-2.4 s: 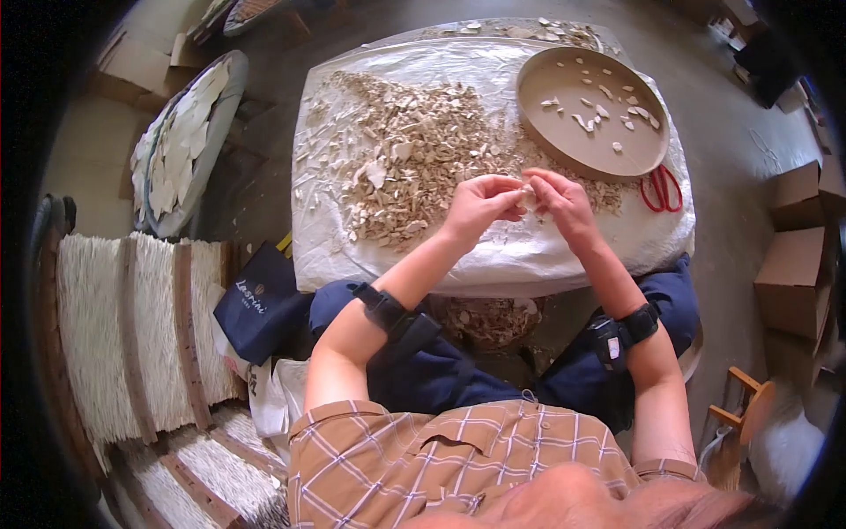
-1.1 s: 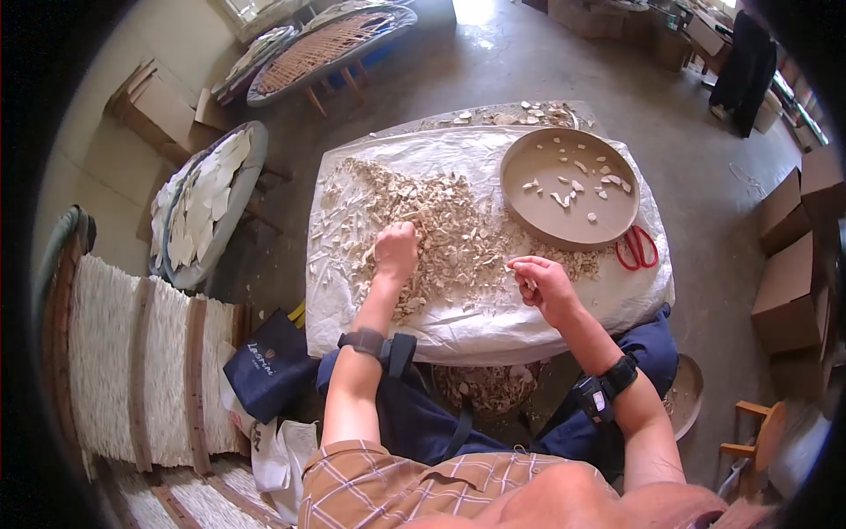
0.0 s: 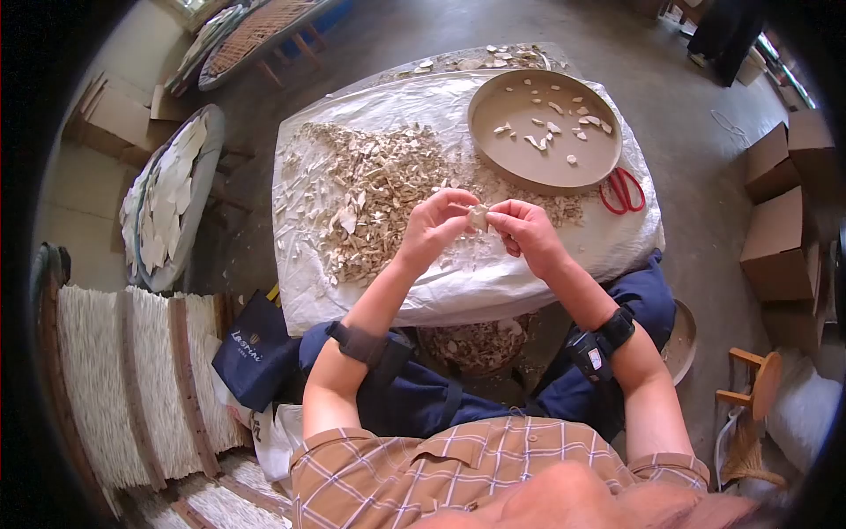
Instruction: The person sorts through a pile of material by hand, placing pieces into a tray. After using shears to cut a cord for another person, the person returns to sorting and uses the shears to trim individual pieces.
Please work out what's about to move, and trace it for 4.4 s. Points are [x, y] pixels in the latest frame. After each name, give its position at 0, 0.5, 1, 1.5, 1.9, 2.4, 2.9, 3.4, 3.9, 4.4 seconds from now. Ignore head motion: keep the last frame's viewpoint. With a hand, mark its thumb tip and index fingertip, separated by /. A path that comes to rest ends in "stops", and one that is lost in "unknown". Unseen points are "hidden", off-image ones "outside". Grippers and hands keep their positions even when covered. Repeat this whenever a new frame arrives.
right hand: [491, 215]/[489, 220] [488, 227]/[483, 226] [497, 208]/[499, 216] [488, 218]/[483, 222] [494, 214]/[502, 222] [491, 219]/[489, 217] [501, 209]/[502, 215] [492, 231]/[493, 233] [505, 203]/[497, 221] [522, 190]/[517, 209]

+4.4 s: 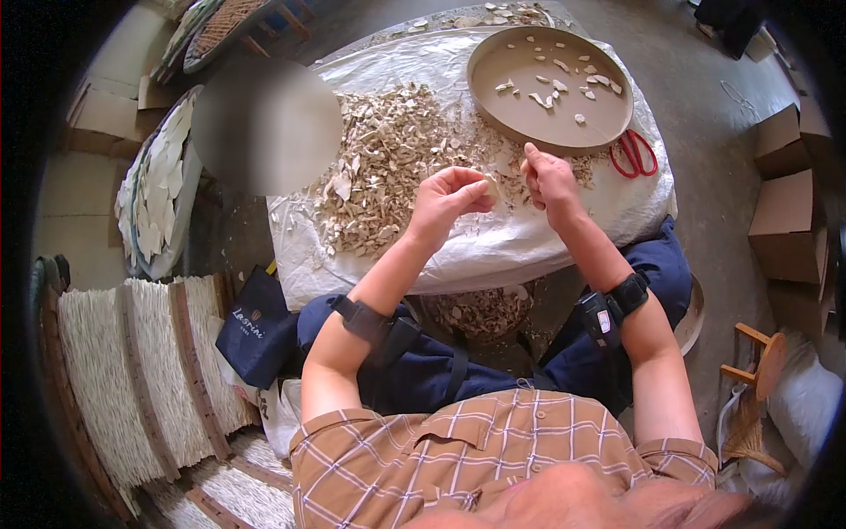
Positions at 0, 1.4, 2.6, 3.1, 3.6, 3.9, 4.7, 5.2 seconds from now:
pale dried slice: [490, 188] [559, 84] stops
squarish pale dried slice: hidden hidden hidden hidden [356, 114] [350, 121] [479, 166] [483, 168]
left hand: [482, 182]/[485, 180] [356, 168]/[346, 162] [323, 140]/[317, 136] [372, 113]/[357, 107] [351, 109]/[349, 109] [340, 121]/[343, 118] [464, 170]/[474, 164] [471, 176]/[469, 171]
right hand: [529, 150]/[523, 170] [557, 134]/[541, 125] [529, 157]/[520, 155] [524, 164]/[516, 165] [525, 172]/[517, 173] [522, 173]/[514, 175] [491, 163]/[481, 167] [490, 165]/[488, 169]

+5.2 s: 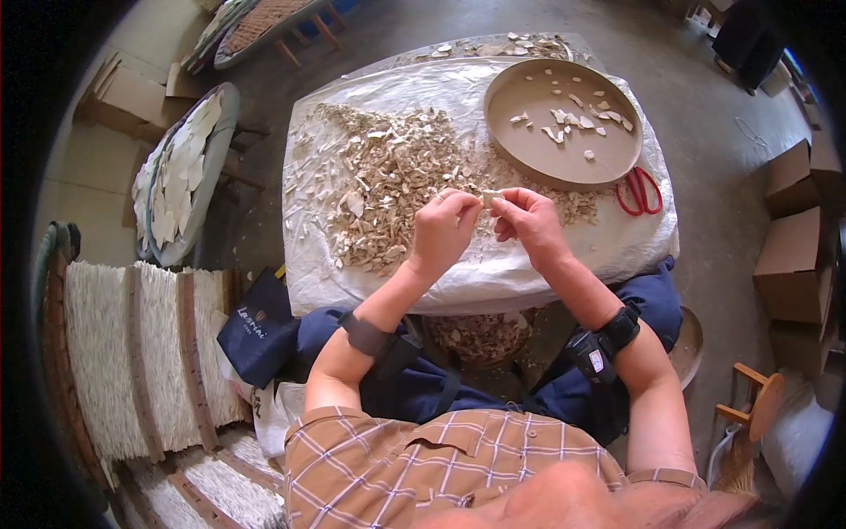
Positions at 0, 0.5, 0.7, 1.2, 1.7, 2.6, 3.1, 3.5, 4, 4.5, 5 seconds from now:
squarish pale dried slice: [490, 198] [494, 197] [491, 204] [513, 188] [532, 160] stops
brown-edged dried chip: hidden hidden hidden hidden hidden [349, 196] [475, 214] [469, 205] [441, 180] hidden hidden
oval beige dried slice: hidden hidden hidden hidden hidden hidden hidden hidden hidden [368, 136] [404, 166]
left hand: [477, 206]/[474, 201] [482, 204]/[484, 198] [484, 212]/[484, 209] [454, 198]/[447, 203] [417, 186]/[416, 169] [360, 203]/[347, 197] [469, 234]/[471, 220] [471, 213]/[467, 196] [441, 184]/[444, 188] [368, 137]/[369, 125] [402, 152]/[405, 161]
right hand: [495, 197]/[493, 201] [504, 196]/[502, 200] [501, 209]/[499, 209] [518, 190]/[513, 194] [544, 174]/[530, 172] [514, 196]/[508, 199] [490, 212]/[482, 213] [487, 212]/[483, 215] [492, 218]/[490, 221] [500, 223]/[503, 214] [503, 213]/[507, 201]

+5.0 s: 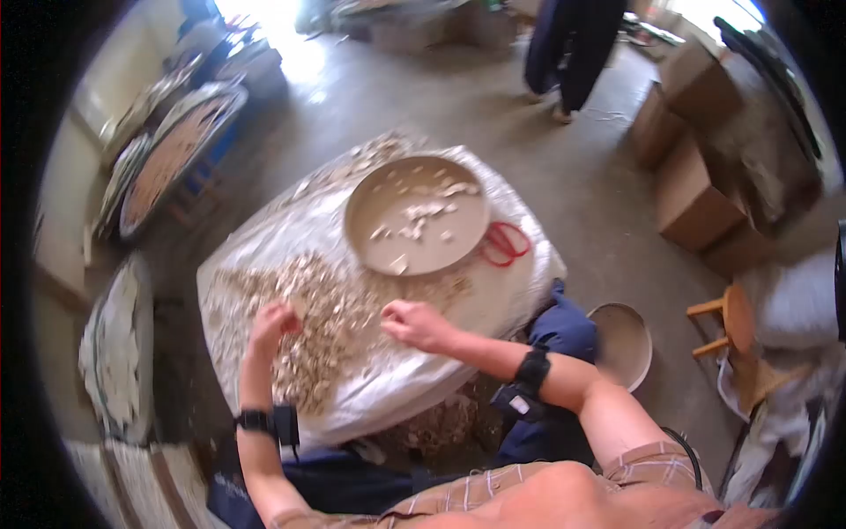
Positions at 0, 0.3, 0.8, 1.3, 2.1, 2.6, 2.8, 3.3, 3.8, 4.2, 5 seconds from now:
red-handled shears: [501, 242] [501, 242] [501, 242] [490, 237] [551, 230] [525, 238] [524, 241] [527, 336] [740, 154] hidden outside
oval beige dried slice: [296, 315] [373, 342] [373, 344] hidden hidden hidden hidden hidden hidden hidden hidden
left hand: [290, 303]/[296, 309] [365, 344]/[372, 347] [363, 339]/[370, 343] [326, 331]/[306, 307] [292, 436]/[283, 422] [291, 435]/[286, 421] [294, 423]/[290, 413] [329, 421]/[328, 414] [584, 131]/[578, 130] outside outside
right hand: [384, 325]/[386, 313] [380, 329]/[378, 329] [390, 327]/[384, 317] [494, 247]/[494, 245] [537, 243]/[529, 236] [488, 235]/[496, 219] [491, 236]/[499, 217] [511, 319]/[514, 303] [746, 106]/[733, 103] unknown

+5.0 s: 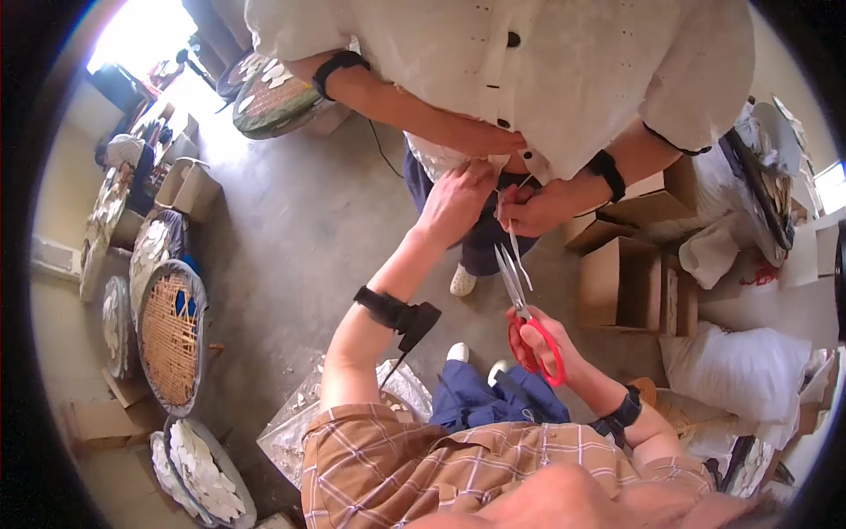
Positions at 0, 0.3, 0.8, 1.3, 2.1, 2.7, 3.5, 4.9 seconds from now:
red-handled shears: [526, 317] [521, 273] [500, 255] [497, 256] [494, 250] [517, 310] [524, 349] [506, 345]
white cord: [509, 218] [498, 206] [485, 200] [481, 198] [479, 200] [528, 247] [528, 247] hidden
left hand: [484, 195]/[492, 180] [479, 189]/[485, 183] [472, 185]/[469, 183] [465, 184]/[463, 183] [464, 191]/[462, 190] [403, 209]/[403, 199] [386, 338]/[382, 333] [429, 328]/[427, 326]
right hand: [523, 330]/[510, 322] [516, 276]/[504, 276] [493, 249]/[487, 262] [486, 250]/[482, 261] [490, 244]/[482, 260] [504, 318]/[510, 305] [514, 365]/[513, 344] [497, 357]/[495, 339]

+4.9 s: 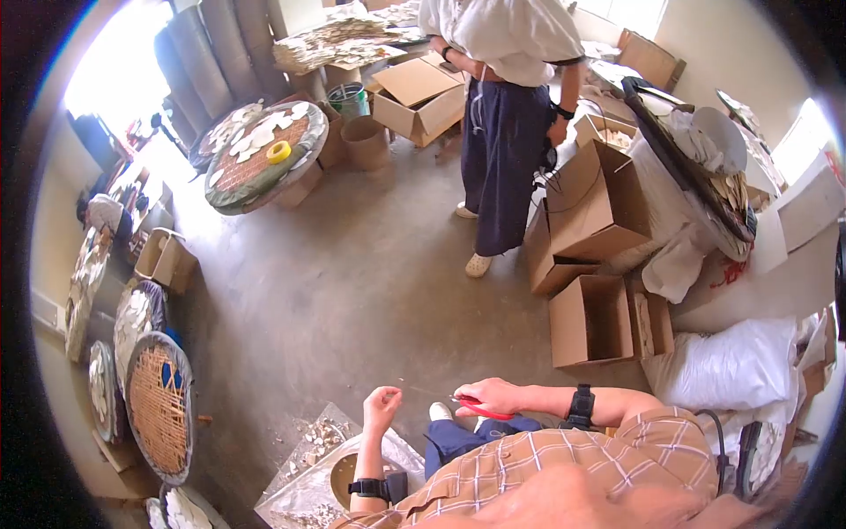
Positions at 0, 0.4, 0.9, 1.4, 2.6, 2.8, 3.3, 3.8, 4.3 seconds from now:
red-handled shears: [468, 402] [451, 393] [447, 387] [461, 414] [423, 508] [415, 511] [459, 528] outside outside
left hand: [398, 394]/[397, 392] [388, 396]/[386, 395] [393, 429]/[393, 428] [491, 492]/[492, 490] outside outside outside outside outside
right hand: [459, 414]/[458, 397] [441, 406]/[443, 391] [437, 399]/[432, 385] [462, 424]/[461, 420] [430, 509]/[418, 506] [419, 511]/[410, 509] outside/[455, 524] outside outside

